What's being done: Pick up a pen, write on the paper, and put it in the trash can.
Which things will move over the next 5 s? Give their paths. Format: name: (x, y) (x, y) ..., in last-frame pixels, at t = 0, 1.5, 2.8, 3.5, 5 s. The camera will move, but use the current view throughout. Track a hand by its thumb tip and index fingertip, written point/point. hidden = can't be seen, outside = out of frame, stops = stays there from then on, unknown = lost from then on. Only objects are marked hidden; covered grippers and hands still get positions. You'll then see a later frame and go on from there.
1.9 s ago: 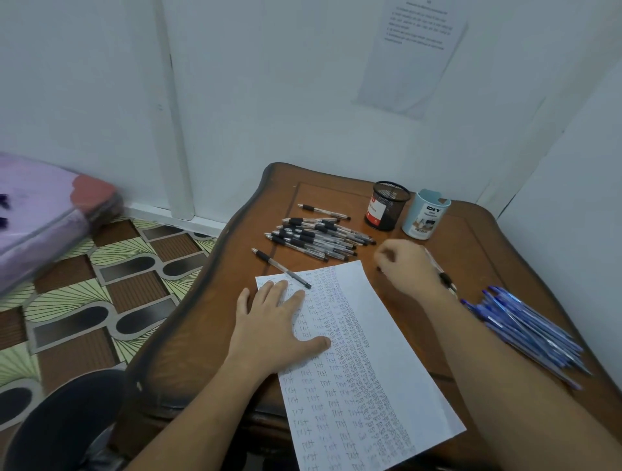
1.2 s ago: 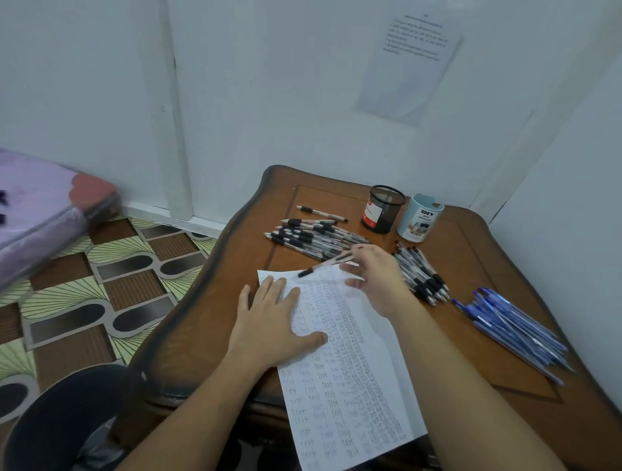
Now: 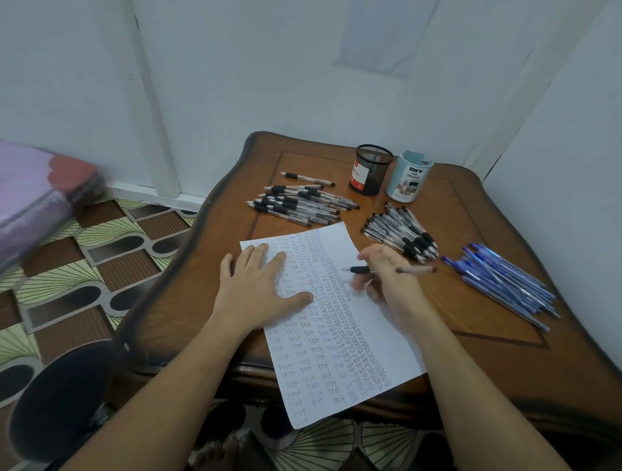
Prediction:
clear pen with black grip: (389, 270) (390, 276) (399, 267) (409, 222) hidden
right hand: (368, 248)/(359, 265) (354, 286)/(375, 292) (402, 239)/(372, 246) (397, 218)/(402, 228) (415, 193)/(404, 187)

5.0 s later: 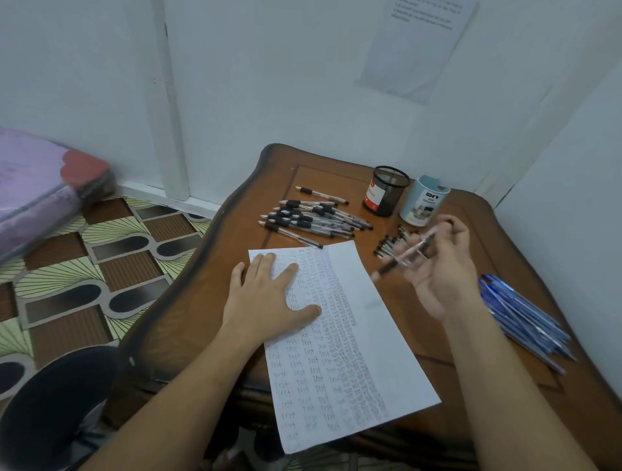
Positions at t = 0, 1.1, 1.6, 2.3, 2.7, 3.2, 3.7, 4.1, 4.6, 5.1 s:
clear pen with black grip: (406, 254) (402, 299) (399, 298) (401, 297) (400, 297) (400, 296) (410, 290) (417, 252) (424, 247) hidden
right hand: (439, 223)/(429, 217) (363, 285)/(367, 295) (358, 303)/(379, 314) (361, 302)/(384, 312) (361, 300)/(385, 312) (363, 302)/(387, 311) (413, 263)/(390, 263) (408, 245)/(400, 250) (422, 247)/(417, 244) (312, 238)/(311, 238)

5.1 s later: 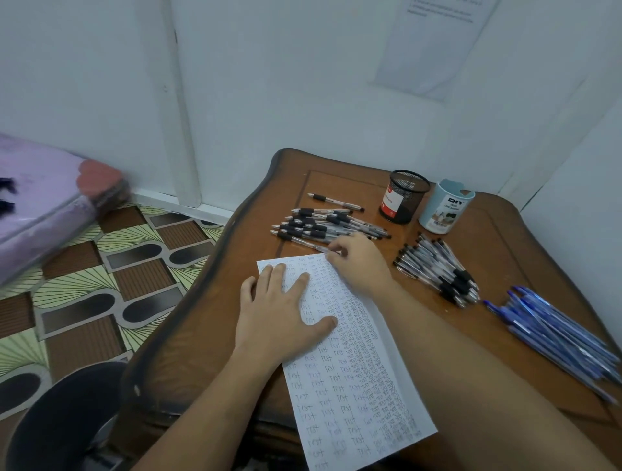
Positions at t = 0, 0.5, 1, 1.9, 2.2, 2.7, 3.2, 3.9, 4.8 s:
clear pen with black grip: (307, 244) (414, 254) (442, 313) (423, 319) (424, 318) (426, 318) (425, 316) (426, 316) (439, 273)
right hand: (326, 249)/(325, 249) (454, 220)/(444, 218) (427, 269)/(408, 261) (377, 318)/(400, 332) (377, 324)/(401, 335) (381, 321)/(404, 333) (380, 325)/(404, 334) (381, 319)/(404, 331) (426, 270)/(421, 264)

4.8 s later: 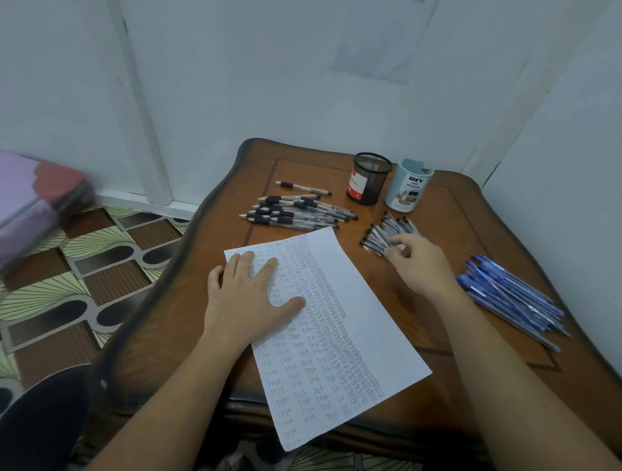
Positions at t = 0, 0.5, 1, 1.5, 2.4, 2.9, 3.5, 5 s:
clear pen with black grip: hidden hidden hidden hidden (377, 212) (400, 270) (389, 282) (387, 295)
right hand: (387, 244)/(383, 240) (399, 241)/(395, 226) (405, 235)/(394, 227) (378, 226)/(368, 221) (405, 181)/(402, 181) (385, 225)/(371, 223) (377, 263)/(370, 280) (348, 302)/(372, 312)

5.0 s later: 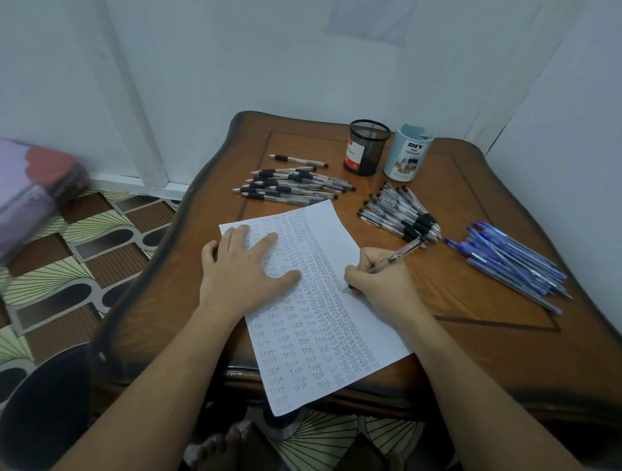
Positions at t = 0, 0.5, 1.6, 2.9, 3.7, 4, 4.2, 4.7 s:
clear pen with black grip: (385, 264) (385, 264) (397, 252) hidden hidden hidden hidden hidden
clear pen with black grip: hidden hidden hidden hidden (319, 188) (378, 222) (377, 243) (390, 248)
right hand: (345, 273)/(370, 282) (347, 273)/(370, 282) (397, 219)/(374, 230) (344, 188)/(335, 191) (345, 160)/(339, 163) (393, 180)/(381, 170) (378, 199)/(373, 194) (421, 212)/(361, 231)

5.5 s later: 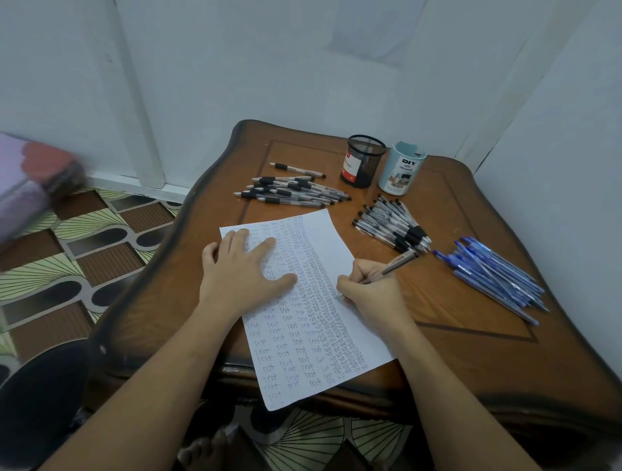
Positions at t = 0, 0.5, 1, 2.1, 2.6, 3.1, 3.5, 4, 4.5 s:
clear pen with black grip: (382, 272) (375, 273) (377, 273) (392, 269) (390, 257) (407, 205) (401, 207) hidden hidden
right hand: (336, 282)/(355, 292) (336, 284)/(362, 292) (338, 283)/(360, 293) (351, 270)/(365, 283) (383, 237)/(377, 241) (402, 201)/(403, 202) (401, 206)/(397, 209) (317, 201)/(311, 202) (322, 198)/(315, 202)

